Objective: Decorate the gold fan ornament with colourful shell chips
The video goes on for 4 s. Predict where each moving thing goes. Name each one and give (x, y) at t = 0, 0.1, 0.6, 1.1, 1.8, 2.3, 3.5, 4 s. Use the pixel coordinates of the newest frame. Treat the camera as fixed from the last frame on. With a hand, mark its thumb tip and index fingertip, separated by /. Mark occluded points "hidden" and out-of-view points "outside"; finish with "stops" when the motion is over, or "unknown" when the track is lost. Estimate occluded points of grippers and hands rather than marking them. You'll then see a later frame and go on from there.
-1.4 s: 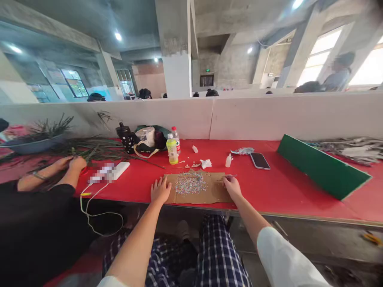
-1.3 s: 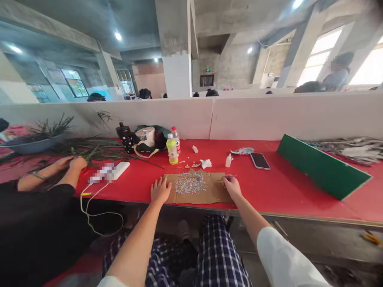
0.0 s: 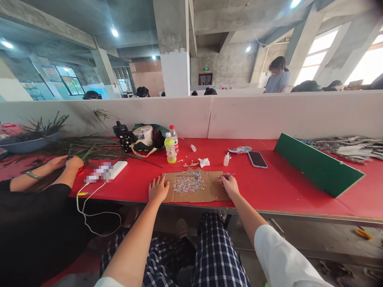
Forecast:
pink metal tweezers: (226, 176) (225, 177) (225, 176) (225, 177) (213, 166) (207, 162) (203, 173) (204, 172)
left hand: (169, 184)/(164, 177) (169, 184)/(164, 177) (169, 184)/(164, 177) (169, 183)/(165, 176) (202, 173)/(203, 170) (192, 165)/(192, 167) (192, 173)/(190, 175) (192, 173)/(190, 176)
right hand: (219, 175)/(220, 175) (219, 175)/(220, 174) (219, 175)/(221, 174) (219, 174)/(220, 174) (206, 164)/(206, 170) (202, 161)/(202, 166) (197, 174)/(197, 177) (197, 174)/(198, 177)

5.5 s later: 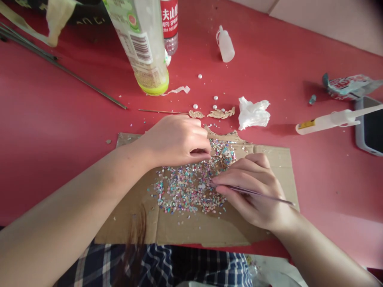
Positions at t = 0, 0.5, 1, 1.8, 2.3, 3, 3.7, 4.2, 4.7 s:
pink metal tweezers: (251, 193) (250, 197) (250, 210) (248, 211) (250, 210) (251, 206) (252, 211) (255, 217) (255, 214)
right hand: (217, 183)/(214, 186) (219, 187)/(217, 191) (219, 198)/(216, 201) (215, 203)/(211, 203) (217, 200)/(213, 204) (217, 196)/(214, 199) (218, 203)/(216, 206) (219, 210)/(217, 212) (221, 208)/(220, 212)

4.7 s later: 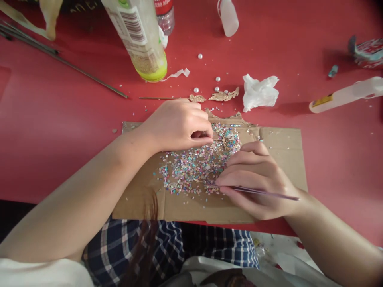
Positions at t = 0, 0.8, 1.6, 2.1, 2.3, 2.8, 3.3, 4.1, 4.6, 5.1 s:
pink metal tweezers: (254, 191) (273, 175) (275, 164) (283, 165) (266, 177) (277, 168) (276, 162) (284, 152) (286, 153) (281, 151)
right hand: (221, 187)/(220, 191) (239, 172)/(242, 181) (237, 163)/(241, 173) (239, 170)/(242, 173) (234, 180)/(237, 179) (235, 173)/(238, 173) (237, 164)/(240, 166) (244, 153)/(249, 158) (244, 153)/(246, 158) (243, 150)/(244, 156)

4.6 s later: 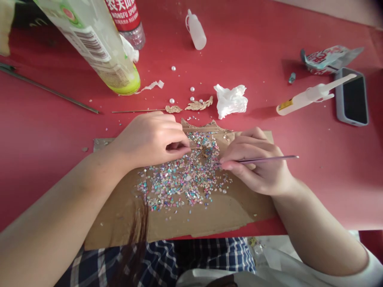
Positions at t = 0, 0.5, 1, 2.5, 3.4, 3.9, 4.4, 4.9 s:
pink metal tweezers: (256, 160) (252, 159) (251, 157) (250, 157) (251, 157) (262, 152) (262, 149) (259, 150)
right hand: (219, 164)/(223, 168) (218, 161)/(222, 165) (218, 159)/(223, 164) (218, 160)/(222, 164) (217, 161)/(223, 164) (224, 154)/(230, 160) (223, 151)/(229, 157) (221, 151)/(227, 158)

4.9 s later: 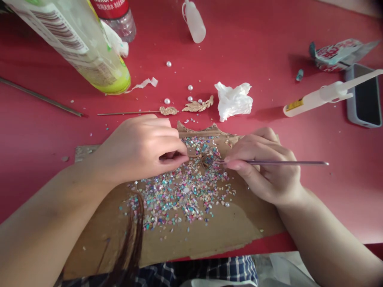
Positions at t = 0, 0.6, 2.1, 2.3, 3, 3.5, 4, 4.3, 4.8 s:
pink metal tweezers: (272, 163) (271, 164) (271, 162) (270, 163) (268, 162) (297, 154) (286, 154) (280, 155) (262, 163)
gold fan ornament hairpin: (205, 159) (204, 159) (205, 159) (204, 159) (204, 159) (205, 155) (202, 148) (203, 149) (202, 145)
left hand: (187, 153)/(179, 158) (186, 153)/(180, 158) (186, 153)/(180, 158) (187, 154)/(180, 159) (186, 154)/(180, 158) (184, 149)/(179, 155) (181, 143)/(178, 148) stops
right hand: (225, 163)/(232, 169) (224, 165)/(230, 169) (224, 164)/(230, 170) (223, 164)/(230, 169) (223, 165)/(229, 169) (246, 152)/(248, 160) (237, 154)/(242, 164) (233, 159)/(238, 166) (221, 166)/(222, 165)

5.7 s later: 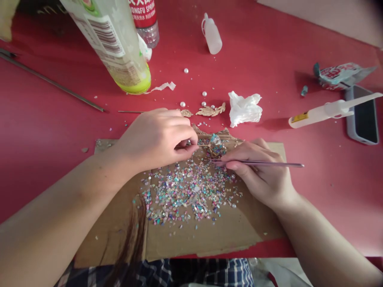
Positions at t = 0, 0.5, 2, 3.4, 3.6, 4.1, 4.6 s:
pink metal tweezers: (257, 163) (259, 164) (275, 165) (275, 162) stops
right hand: (223, 163)/(222, 164) (223, 164)/(222, 165) (235, 161)/(236, 162) (234, 160)/(235, 162) (236, 160)/(235, 163) (236, 156)/(235, 159) (236, 156)/(234, 160)

